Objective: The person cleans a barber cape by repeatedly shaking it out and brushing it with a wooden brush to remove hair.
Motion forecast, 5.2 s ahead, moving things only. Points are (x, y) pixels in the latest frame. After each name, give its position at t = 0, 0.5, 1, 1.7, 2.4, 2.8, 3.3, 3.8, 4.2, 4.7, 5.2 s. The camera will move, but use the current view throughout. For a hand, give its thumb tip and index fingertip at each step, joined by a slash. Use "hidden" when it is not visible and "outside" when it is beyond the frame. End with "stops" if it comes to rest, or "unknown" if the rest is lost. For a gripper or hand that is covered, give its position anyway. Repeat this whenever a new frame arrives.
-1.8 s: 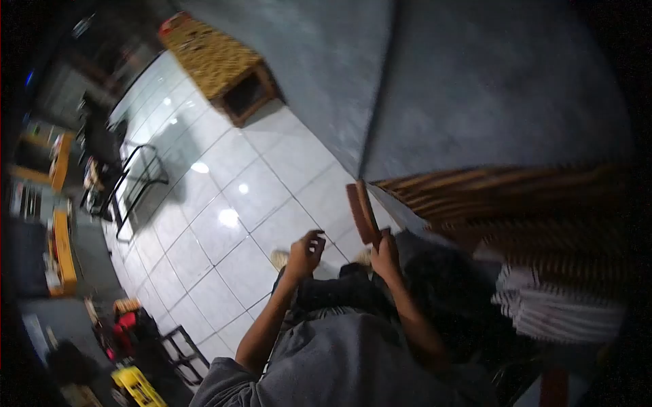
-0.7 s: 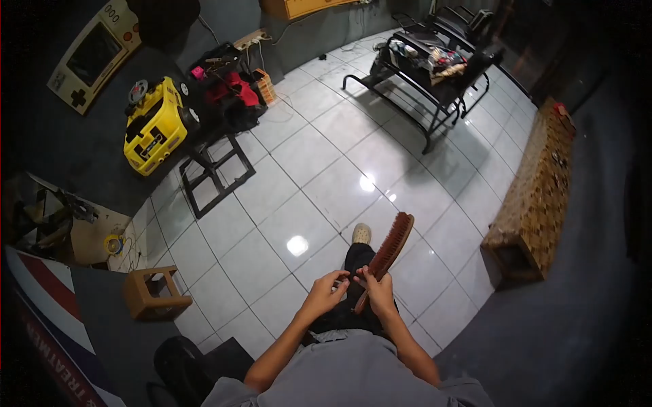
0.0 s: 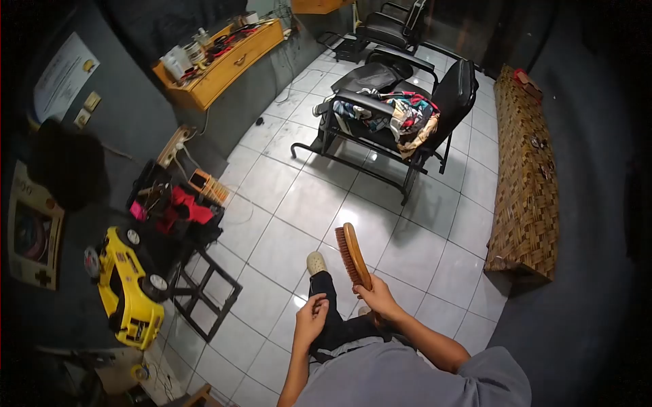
wooden brush: (356, 265) (348, 170) (396, 106) (421, 113) (368, 156) (356, 225) (374, 299) (369, 340) (361, 369) (345, 361) (293, 326)
colorful patterned barber cape: (399, 115) (399, 115) (399, 115) (391, 104) (361, 124) (340, 169) (335, 304) (314, 329) (296, 310) (308, 320) (277, 311)
left hand: (326, 302)/(324, 295) (303, 173)/(304, 170) (371, 98)/(371, 98) (396, 117)/(404, 110) (343, 150)/(347, 147) (322, 215)/(328, 213) (329, 277)/(335, 267) (288, 311)/(293, 312) (238, 271)/(239, 235) (292, 315)/(304, 300) (263, 301)/(277, 293)
right hand: (356, 287)/(357, 281) (341, 185)/(344, 186) (390, 112)/(396, 116) (416, 118)/(424, 121) (358, 166)/(363, 163) (340, 239)/(346, 231) (360, 307)/(358, 298) (349, 347)/(352, 339) (353, 365)/(349, 350) (334, 358)/(331, 348) (271, 338)/(280, 334)

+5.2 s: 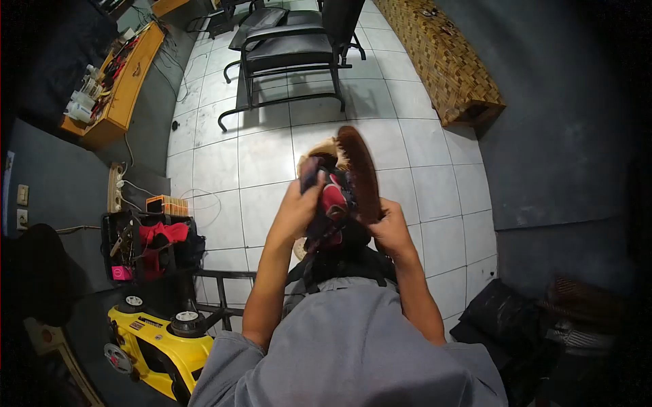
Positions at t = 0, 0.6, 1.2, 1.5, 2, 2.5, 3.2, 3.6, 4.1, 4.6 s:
wooden brush: (363, 183) (484, 174) (354, 192) (372, 191) (400, 201) (418, 203) (410, 136) (370, 212) (469, 114) (377, 242)
colorful patterned barber cape: (331, 198) (371, 205) (326, 202) (336, 221) (329, 226) (341, 225) (325, 203) (306, 193) (326, 178) (328, 211)
left hand: (323, 171)/(324, 166) (312, 234)/(305, 167) (327, 220)/(330, 209) (322, 250)/(320, 227) (275, 246)/(271, 218) (278, 242)/(292, 225) (239, 173)/(240, 155) (274, 258)/(271, 246) (220, 141)/(216, 127) (286, 272)/(290, 260)
right hand: (353, 214)/(355, 207) (466, 174)/(466, 175) (346, 227)/(355, 203) (369, 225)/(371, 204) (400, 234)/(403, 218) (406, 227)/(410, 217) (421, 157)/(427, 141) (397, 230)/(388, 219) (440, 139)/(440, 130) (398, 266)/(390, 261)

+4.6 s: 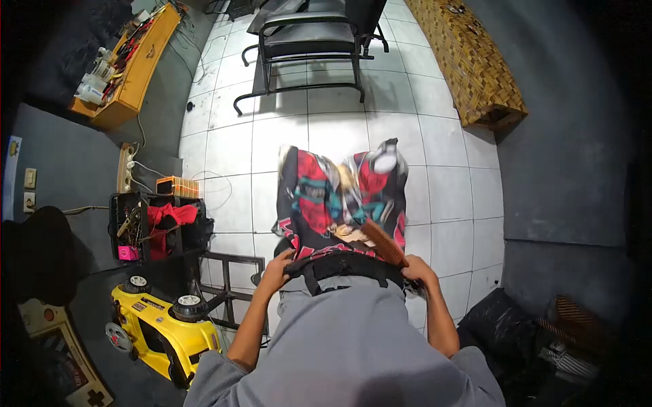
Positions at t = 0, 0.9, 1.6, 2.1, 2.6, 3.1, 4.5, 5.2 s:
wooden brush: (385, 244) (406, 190) (404, 230) (532, 126) (400, 233) (436, 185) (413, 187) (459, 193)
colorful patterned barber cape: (338, 209) (341, 228) (341, 216) (339, 152) (335, 195) (332, 164) (371, 219) (382, 210)
left hand: (290, 267)/(295, 255) (277, 221)/(280, 213) (261, 250)/(260, 244) (191, 93)/(179, 65) (248, 239)/(253, 230) (251, 195)/(245, 160) (366, 247)/(369, 242) (357, 232)/(351, 229)
right hand: (403, 271)/(396, 264) (414, 213)/(414, 210) (426, 256)/(429, 253) (504, 135)/(508, 126) (428, 255)/(424, 251) (438, 190)/(446, 178) (394, 206)/(393, 205) (425, 201)/(432, 194)

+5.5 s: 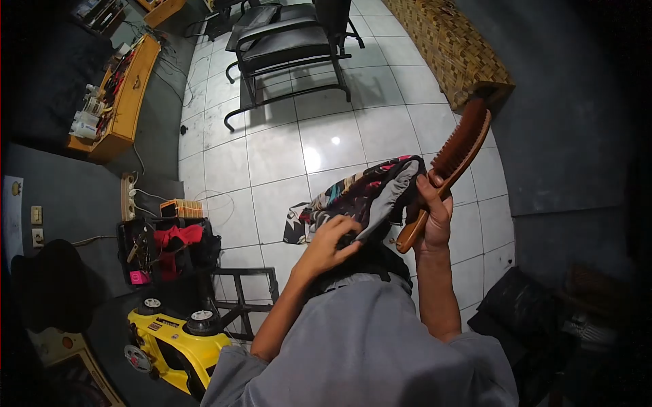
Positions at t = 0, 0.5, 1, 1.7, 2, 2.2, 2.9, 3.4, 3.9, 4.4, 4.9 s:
wooden brush: (451, 166) (458, 161) (382, 182) (400, 140) (469, 50) (452, 61) (392, 119) (390, 135) (357, 177) (394, 169) (374, 221)
colorful patterned barber cape: (367, 198) (365, 202) (347, 200) (348, 209) (346, 155) (344, 159) (353, 195) (360, 206) (361, 164) (355, 175) (298, 194)
left hand: (356, 242)/(351, 233) (324, 215)/(322, 203) (336, 224)/(336, 200) (308, 217)/(315, 194) (266, 119)/(276, 88) (255, 122)/(268, 94) (308, 201)/(308, 183) (341, 186)/(353, 186) (352, 136)/(353, 130) (326, 158)/(328, 153) (219, 196)/(211, 166)
right hand: (420, 181)/(429, 175) (412, 184)/(418, 180) (360, 210)/(367, 203) (395, 176)/(392, 165) (426, 86)/(425, 70) (422, 106)/(420, 86) (392, 158)/(391, 140) (392, 155)/(403, 148) (363, 204)/(363, 198) (400, 196)/(392, 201) (383, 229)/(387, 234)

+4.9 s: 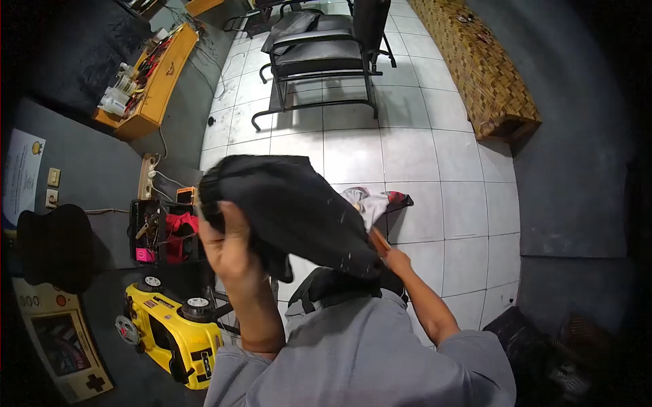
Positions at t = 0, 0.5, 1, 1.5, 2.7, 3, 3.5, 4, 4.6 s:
wooden brush: (379, 242) (352, 177) (391, 212) (383, 144) (399, 243) (402, 155) (378, 248) (339, 170) (387, 198)
colorful patterned barber cape: (290, 214) (305, 209) (298, 228) (313, 227) (306, 182) (313, 185) (275, 178) (289, 201) (285, 202)
left hand: (220, 206)/(218, 176) (236, 194)/(251, 166) (207, 203)/(237, 186) (275, 190)/(288, 188) (247, 133)/(265, 122) (276, 131)/(293, 139) (206, 139)/(219, 126) (266, 202)/(250, 167) (234, 205)/(222, 171)
right hand: (386, 251)/(390, 257) (364, 220)/(361, 207) (389, 237)/(395, 238) (357, 196)/(366, 199) (394, 255)/(397, 264) (386, 202)/(378, 202) (385, 259)/(388, 264) (343, 223)/(344, 218) (390, 226)/(389, 231)

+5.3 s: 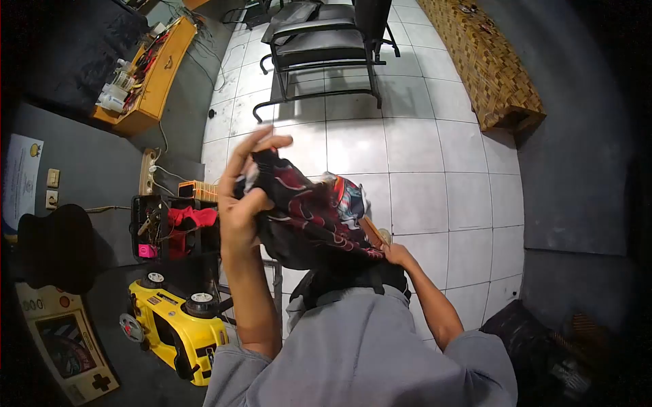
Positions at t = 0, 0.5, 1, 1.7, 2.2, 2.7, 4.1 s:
wooden brush: (374, 232) (336, 169) (330, 182) (469, 131) (435, 179) (347, 161) (380, 243)
colorful patterned barber cape: (311, 216) (314, 248) (298, 241) (321, 192) (293, 171) (280, 187) (286, 208)
left hand: (267, 200)/(259, 125) (287, 256)/(313, 247) (277, 240)/(294, 225) (256, 171)/(253, 163) (215, 129)/(197, 111) (228, 154)/(220, 134) (230, 146)/(216, 140)
right hand: (380, 252)/(387, 253) (336, 225)/(336, 209) (332, 235)/(330, 218) (415, 172)/(420, 174) (383, 249)/(393, 232) (343, 200)/(356, 187) (388, 248)/(395, 252)

